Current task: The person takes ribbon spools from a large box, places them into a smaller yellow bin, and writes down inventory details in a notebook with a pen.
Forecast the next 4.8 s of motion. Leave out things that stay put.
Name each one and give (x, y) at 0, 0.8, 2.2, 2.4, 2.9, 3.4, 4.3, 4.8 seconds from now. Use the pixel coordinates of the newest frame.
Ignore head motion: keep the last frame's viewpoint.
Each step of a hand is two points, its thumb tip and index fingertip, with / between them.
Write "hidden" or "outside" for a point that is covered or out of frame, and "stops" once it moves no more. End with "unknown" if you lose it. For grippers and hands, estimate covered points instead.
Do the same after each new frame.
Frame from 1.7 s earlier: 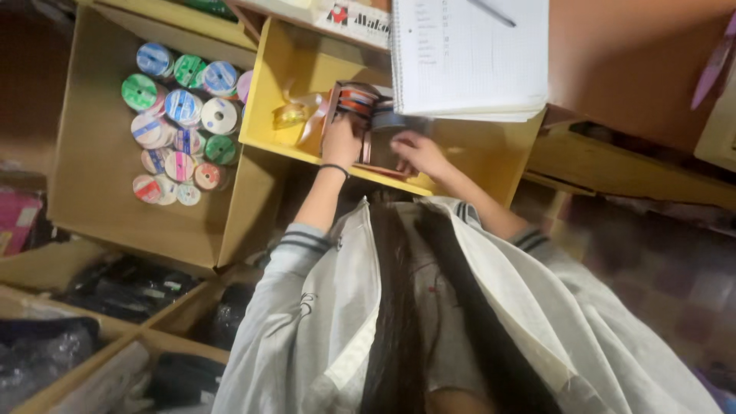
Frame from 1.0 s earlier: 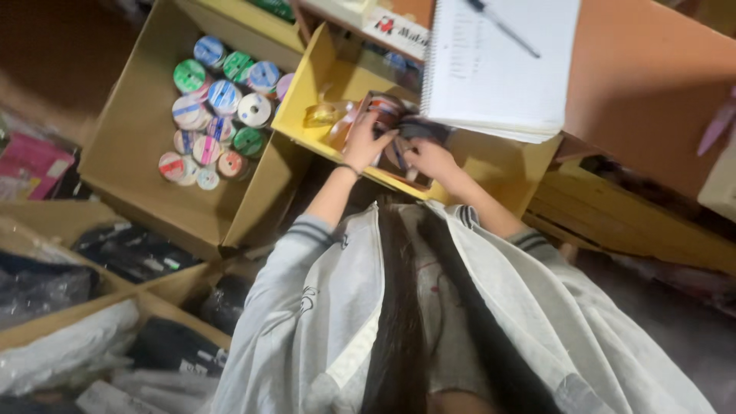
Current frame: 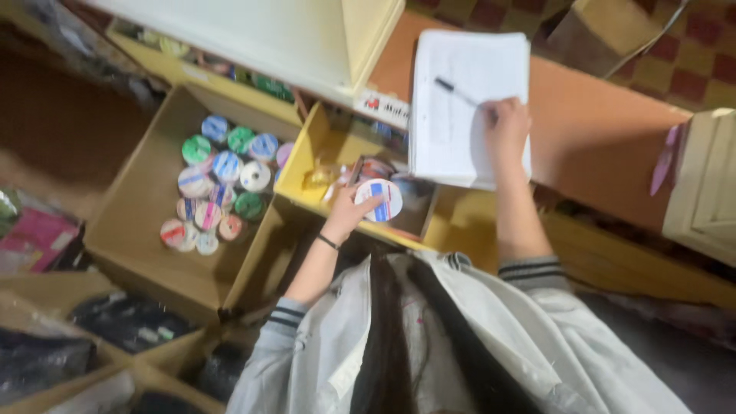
black-capped pen: (463, 97) (518, 83) (457, 94) (463, 102) (445, 104) stops
white ribbon spool with blue stripe label: (378, 200) (410, 161) (375, 173) (347, 176) (220, 214) (221, 233) (239, 243) (233, 240)
left hand: (382, 195)/(378, 188) (415, 153)/(414, 156) (360, 161)/(356, 160) (328, 167)/(339, 172) (211, 211)/(213, 211) (204, 243)/(193, 250) (246, 257)/(231, 260) (252, 256)/(236, 259)
right hand: (484, 114)/(486, 110) (480, 88)/(489, 88) (473, 82)/(457, 76) (471, 82)/(461, 77) (221, 209)/(223, 195) (227, 235)/(232, 236) (238, 243)/(257, 241) (241, 236)/(247, 243)

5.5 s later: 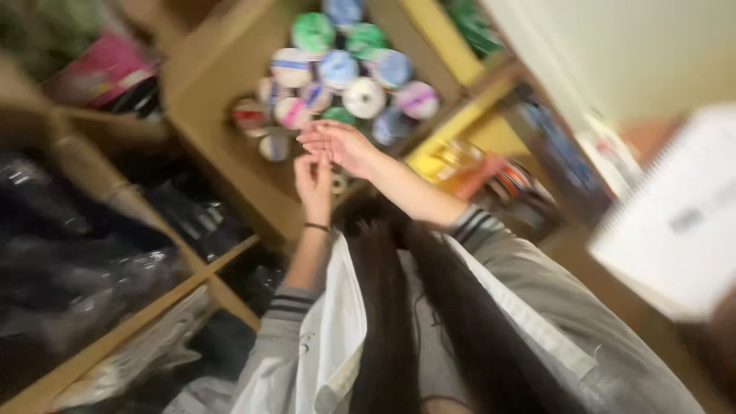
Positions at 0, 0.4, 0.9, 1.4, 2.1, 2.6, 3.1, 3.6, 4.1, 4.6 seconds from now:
black-capped pen: (704, 212) (704, 212) (704, 212) (704, 212) (711, 189) outside outside outside outside outside
spiral notebook: (679, 213) (679, 213) (679, 213) (679, 213) (679, 213) (679, 213) (679, 213) (679, 213) (679, 213) outside
light blue ribbon spool: hidden hidden hidden hidden (544, 207) (532, 234) (511, 263) (509, 264) (508, 265) (561, 240)
left hand: (328, 161)/(319, 158) (486, 199)/(486, 191) (514, 212)/(522, 199) (514, 222)/(536, 212) (569, 178)/(545, 171) (565, 222)/(555, 219) (544, 247)/(529, 240) (544, 248)/(527, 239) (541, 248)/(526, 241) (595, 221)/(579, 218)
right hand: (323, 128)/(313, 128) (508, 194)/(507, 187) (536, 252)/(538, 244) (538, 257)/(539, 249) (702, 207)/(705, 182) outside outside (698, 166)/(708, 160) (699, 173)/(707, 168) outside

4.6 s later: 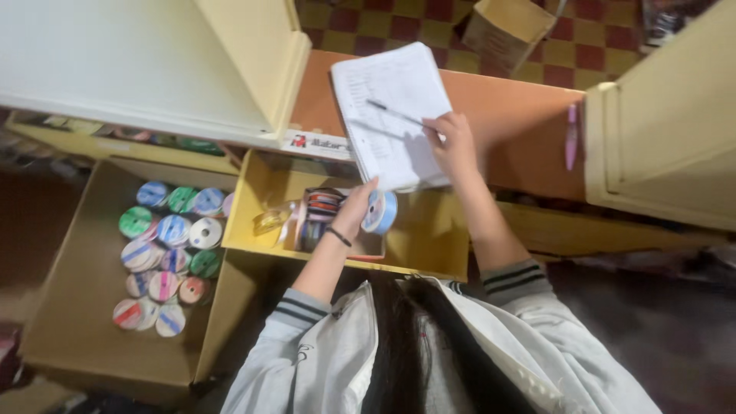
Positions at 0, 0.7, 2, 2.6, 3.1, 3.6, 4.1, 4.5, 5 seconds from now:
light blue ribbon spool: (378, 212) (253, 252) (197, 322) (180, 308) (170, 322) (155, 318) (172, 319) (174, 323) (177, 330)
left hand: (375, 183)/(377, 189) (226, 232)/(234, 238) (152, 340)/(147, 342) (146, 338)/(139, 339) (138, 337)/(133, 338) (137, 334)/(131, 334) (142, 334)/(136, 335) (144, 334)/(142, 335) (149, 286)/(144, 285)
right hand: (423, 130)/(422, 124) (250, 266)/(241, 237) (198, 319)/(205, 313) (175, 306)/(195, 305) (161, 320)/(184, 310) (162, 328)/(152, 309) (172, 323)/(170, 307) (177, 324)/(182, 316) (181, 263)/(176, 262)

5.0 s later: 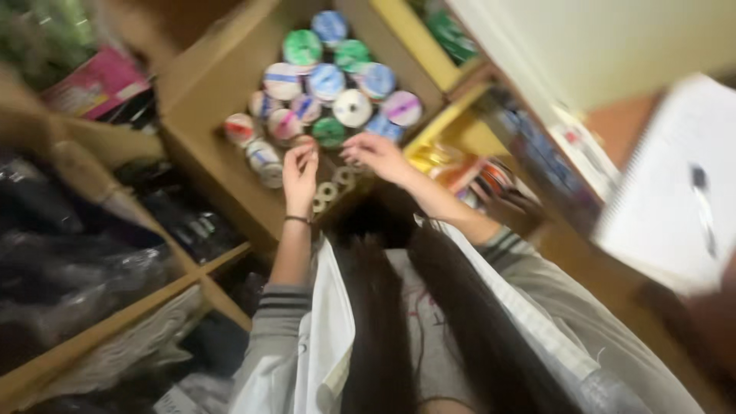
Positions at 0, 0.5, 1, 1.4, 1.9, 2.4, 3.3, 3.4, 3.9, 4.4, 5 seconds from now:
black-capped pen: (704, 210) (704, 210) (704, 210) (704, 210) (704, 210) (702, 209) (721, 222) (718, 221) (693, 222) (677, 231) (677, 231)
pink ribbon spool: hidden hidden hidden (556, 242) (591, 260) (595, 266) (601, 277) (598, 277) (574, 255) (432, 188) (328, 136)
left hand: (316, 156)/(309, 149) (504, 208)/(503, 197) (530, 213)/(523, 204) (541, 235)/(552, 236) (575, 260)/(589, 257) (595, 263)/(603, 252) (603, 278)/(602, 269) (600, 278)/(602, 269) (572, 254)/(572, 246) (424, 180)/(419, 171) (280, 193)/(280, 191)
right hand: (353, 154)/(347, 148) (544, 240)/(542, 232) (552, 271)/(552, 264) (561, 267)/(573, 251) (609, 269)/(616, 259) (704, 222)/(717, 224) (672, 212)/(676, 209) (670, 211)/(674, 208) (694, 214)/(701, 205) (594, 204)/(602, 196) (340, 148)/(342, 147)

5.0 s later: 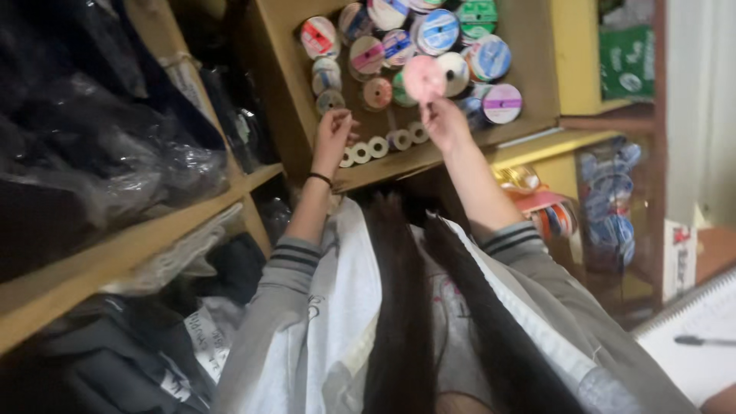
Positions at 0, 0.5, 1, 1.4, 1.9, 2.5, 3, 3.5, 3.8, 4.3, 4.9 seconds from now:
pink ribbon spool: (424, 78) (358, 97) (326, 95) (327, 91) (323, 74) (324, 75) (322, 72) (328, 73) (324, 71) (323, 68) (327, 77)
left hand: (349, 118)/(349, 115) (316, 118)/(317, 115) (318, 118)/(320, 117) (327, 112)/(326, 112) (329, 116)/(327, 114) (331, 114)/(328, 111) (330, 114)/(329, 112) (331, 114)/(330, 111) (330, 111)/(329, 110) (332, 110)/(330, 108) (338, 117)/(336, 114)
right hand: (431, 98)/(433, 98) (368, 110)/(374, 109) (308, 104)/(302, 105) (301, 58)/(302, 56) (320, 73)/(341, 70) (311, 76)/(328, 65) (309, 67)/(335, 56) (323, 63)/(347, 70) (330, 64)/(347, 66) (326, 70)/(341, 56) (347, 60)/(327, 67)

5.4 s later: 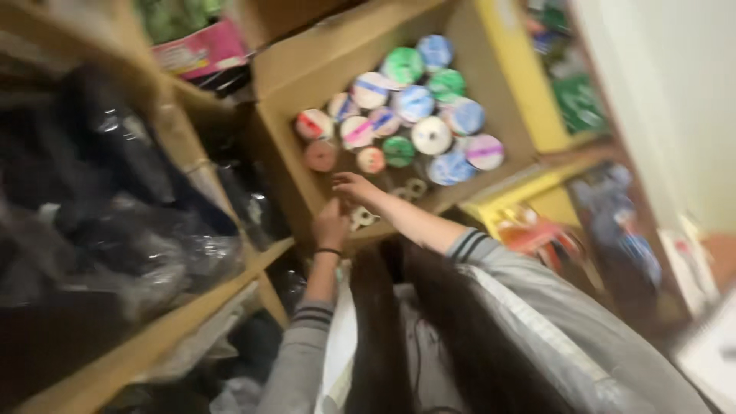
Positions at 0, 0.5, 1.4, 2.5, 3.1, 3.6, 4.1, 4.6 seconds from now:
spiral notebook: (711, 366) (711, 366) (711, 366) (711, 366) outside outside stops
white spool of dark blue ribbon: hidden (548, 303) (540, 294) (611, 325) (556, 364) (557, 369) (563, 362) (604, 343)
left hand: (347, 213)/(343, 199) (419, 200)/(420, 201) (556, 309)/(563, 296) (643, 310)/(625, 303) (586, 351)/(578, 352) (587, 354)/(579, 356) (593, 346)/(586, 347) (632, 313)/(618, 310)
right hand: (336, 188)/(337, 176) (558, 245)/(556, 237) (539, 293)/(547, 285) outside outside outside outside outside

